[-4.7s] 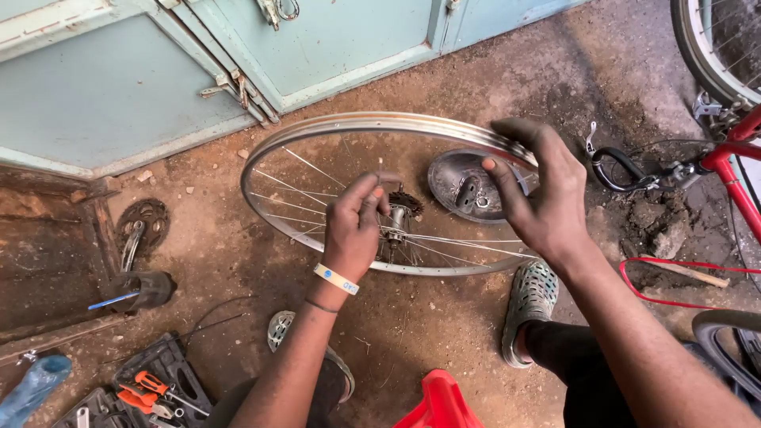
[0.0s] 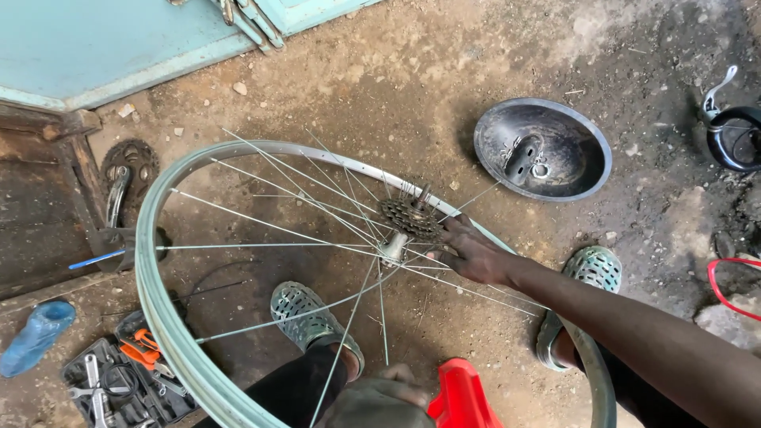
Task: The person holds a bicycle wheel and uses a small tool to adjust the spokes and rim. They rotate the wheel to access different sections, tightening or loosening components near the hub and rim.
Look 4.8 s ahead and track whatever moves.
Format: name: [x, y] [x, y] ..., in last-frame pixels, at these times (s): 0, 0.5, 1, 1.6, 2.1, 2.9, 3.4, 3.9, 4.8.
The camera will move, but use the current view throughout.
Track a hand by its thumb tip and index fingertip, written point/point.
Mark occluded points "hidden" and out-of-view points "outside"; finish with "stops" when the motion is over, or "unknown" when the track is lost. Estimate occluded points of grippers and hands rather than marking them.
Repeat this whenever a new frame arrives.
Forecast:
silver spoked bicycle wheel without tire: [386, 262] [385, 262] [385, 255] [379, 268] [375, 280] [379, 275] [382, 269] [369, 292] [331, 193]
right hand: [436, 258]/[434, 247] [442, 246]/[435, 236] [433, 243]/[414, 241] [449, 264]/[414, 232] [422, 251]/[413, 242] [437, 237]/[438, 236] [458, 224]/[462, 218] [550, 315]/[553, 299] [464, 239]/[528, 260]

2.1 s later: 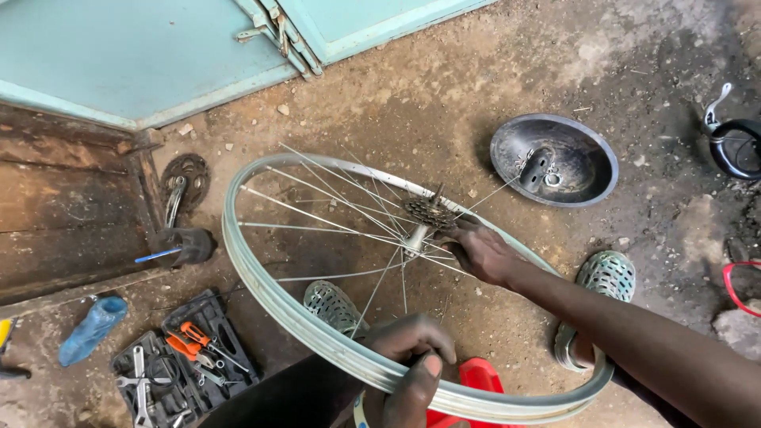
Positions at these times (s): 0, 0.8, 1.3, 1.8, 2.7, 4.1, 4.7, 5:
silver spoked bicycle wheel without tire: [410, 256] [412, 255] [411, 258] [407, 260] [397, 159] [392, 224] [397, 176] [415, 170]
left hand: [439, 363]/[458, 366] [428, 364]/[432, 378] [439, 375]/[445, 366] [429, 361]/[441, 378] [415, 150]/[450, 140] [501, 183]/[533, 179] [478, 195]/[512, 178] [474, 161]/[506, 163]
right hand: [446, 244]/[438, 238] [459, 233]/[460, 234] [477, 227]/[481, 222] [561, 289]/[563, 276] [489, 178]/[533, 201] [521, 197]/[524, 181] [525, 184]/[553, 151] [568, 177]/[573, 170]

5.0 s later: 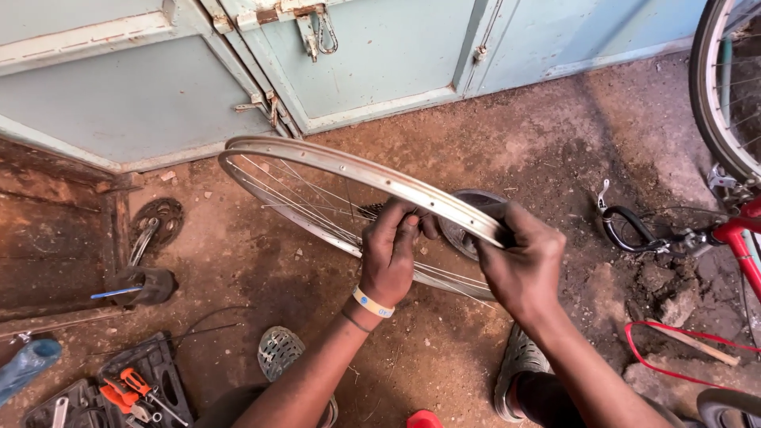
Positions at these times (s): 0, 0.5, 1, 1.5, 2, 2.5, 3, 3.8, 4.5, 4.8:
silver spoked bicycle wheel without tire: [371, 216] [405, 232] [390, 236] [395, 237] [378, 219] [368, 196] [370, 207] [366, 198] [384, 196] [391, 194]
left hand: [410, 213]/[431, 215] [446, 220]/[462, 228] [424, 219]/[439, 229] [410, 222]/[421, 215] [395, 210]/[407, 223] [403, 196]/[419, 198] [411, 197]/[419, 190] [402, 194]/[419, 200] [414, 183]/[425, 180] [423, 179]/[433, 173]
right hand: [473, 229]/[474, 224] [526, 218]/[526, 219] [486, 230]/[482, 216] [565, 196]/[566, 201] [488, 250]/[493, 248] [458, 233]/[459, 237] [464, 248]/[471, 249] [459, 228]/[460, 228] [466, 238]/[474, 226] [461, 236]/[475, 220]

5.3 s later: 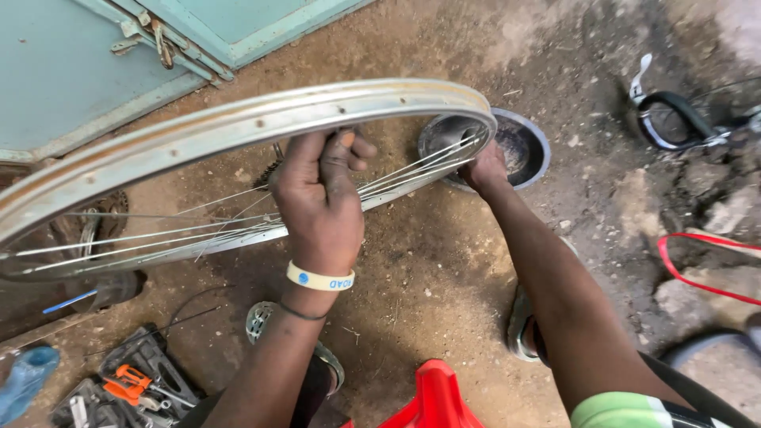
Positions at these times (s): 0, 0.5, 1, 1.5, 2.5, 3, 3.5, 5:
silver spoked bicycle wheel without tire: [256, 184] [187, 233] [111, 311] [127, 287] [216, 286] [267, 288] [246, 310] [289, 294]
left hand: [339, 137]/[356, 117] [282, 205]/[307, 207] [256, 241]/[284, 247] [265, 240]/[280, 260] [237, 266]/[271, 274] [327, 292]/[367, 306] [351, 266]/[393, 269] [374, 306]/[412, 304]
right hand: [456, 166]/[482, 138] [455, 155]/[480, 128] [101, 372]/[94, 374] [128, 304]/[131, 306] [468, 177]/[469, 161] [481, 203]/[491, 193] [363, 258]/[338, 265] [414, 213]/[403, 211]

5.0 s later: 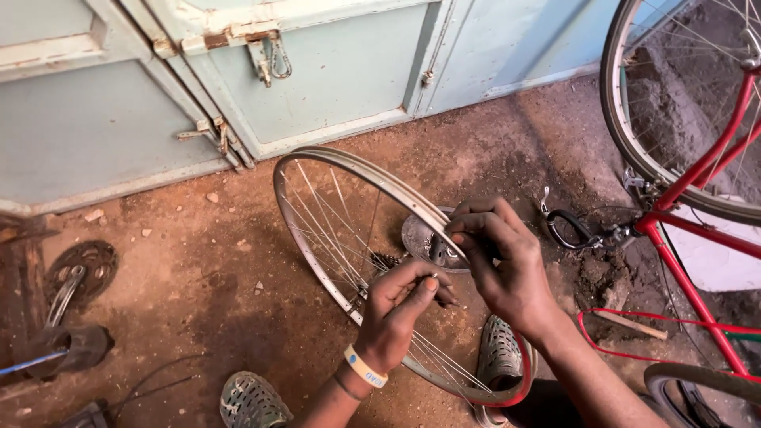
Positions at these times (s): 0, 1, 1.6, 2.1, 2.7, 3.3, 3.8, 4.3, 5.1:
silver spoked bicycle wheel without tire: [386, 279] [389, 278] [389, 273] [374, 275] [359, 264] [354, 268] [356, 269] stops
left hand: [437, 281]/[452, 286] [442, 266]/[457, 267] [446, 267]/[462, 262] [444, 265]/[460, 269] [440, 259]/[454, 256] [442, 253]/[452, 259] [443, 252]/[454, 252] [440, 250]/[454, 247] [442, 248]/[447, 243]
right hand: [459, 234]/[454, 234] [457, 244]/[452, 245] [467, 252]/[457, 251] [457, 246]/[452, 251] [459, 244]/[450, 239] [452, 238]/[448, 244] [458, 234]/[453, 238] [463, 235]/[454, 236] [457, 239]/[447, 245]

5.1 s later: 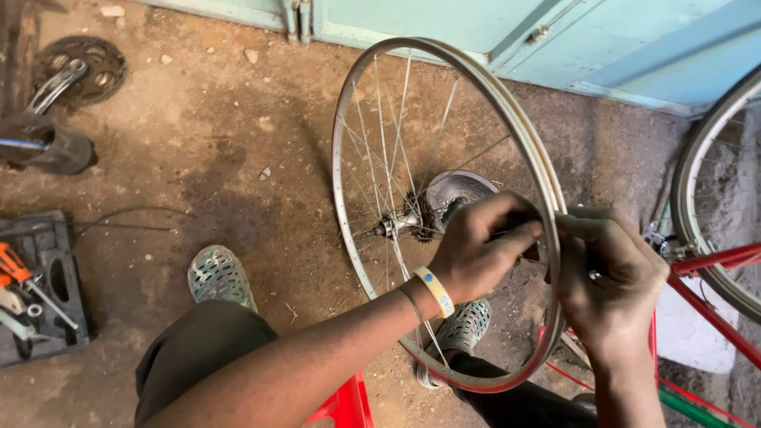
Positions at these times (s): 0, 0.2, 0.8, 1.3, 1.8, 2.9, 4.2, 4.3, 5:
silver spoked bicycle wheel without tire: [428, 216] [440, 220] [473, 231] [473, 247] [427, 292] [412, 369] [422, 368] [426, 375] [433, 399]
left hand: [541, 231]/[545, 228] [542, 232]/[540, 227] [546, 240]/[550, 242] [533, 262]/[539, 253] [496, 267]/[501, 270] [465, 318]/[476, 326] [478, 320]/[488, 310] [479, 322]/[486, 312] [493, 339]/[510, 319]
right hand: [567, 229]/[554, 231] [564, 231]/[557, 222] [563, 249]/[561, 243] [575, 281]/[553, 266] [552, 284]/[513, 248] [502, 327]/[471, 299] [509, 326]/[488, 279] [510, 332]/[495, 288] [510, 363]/[497, 323]

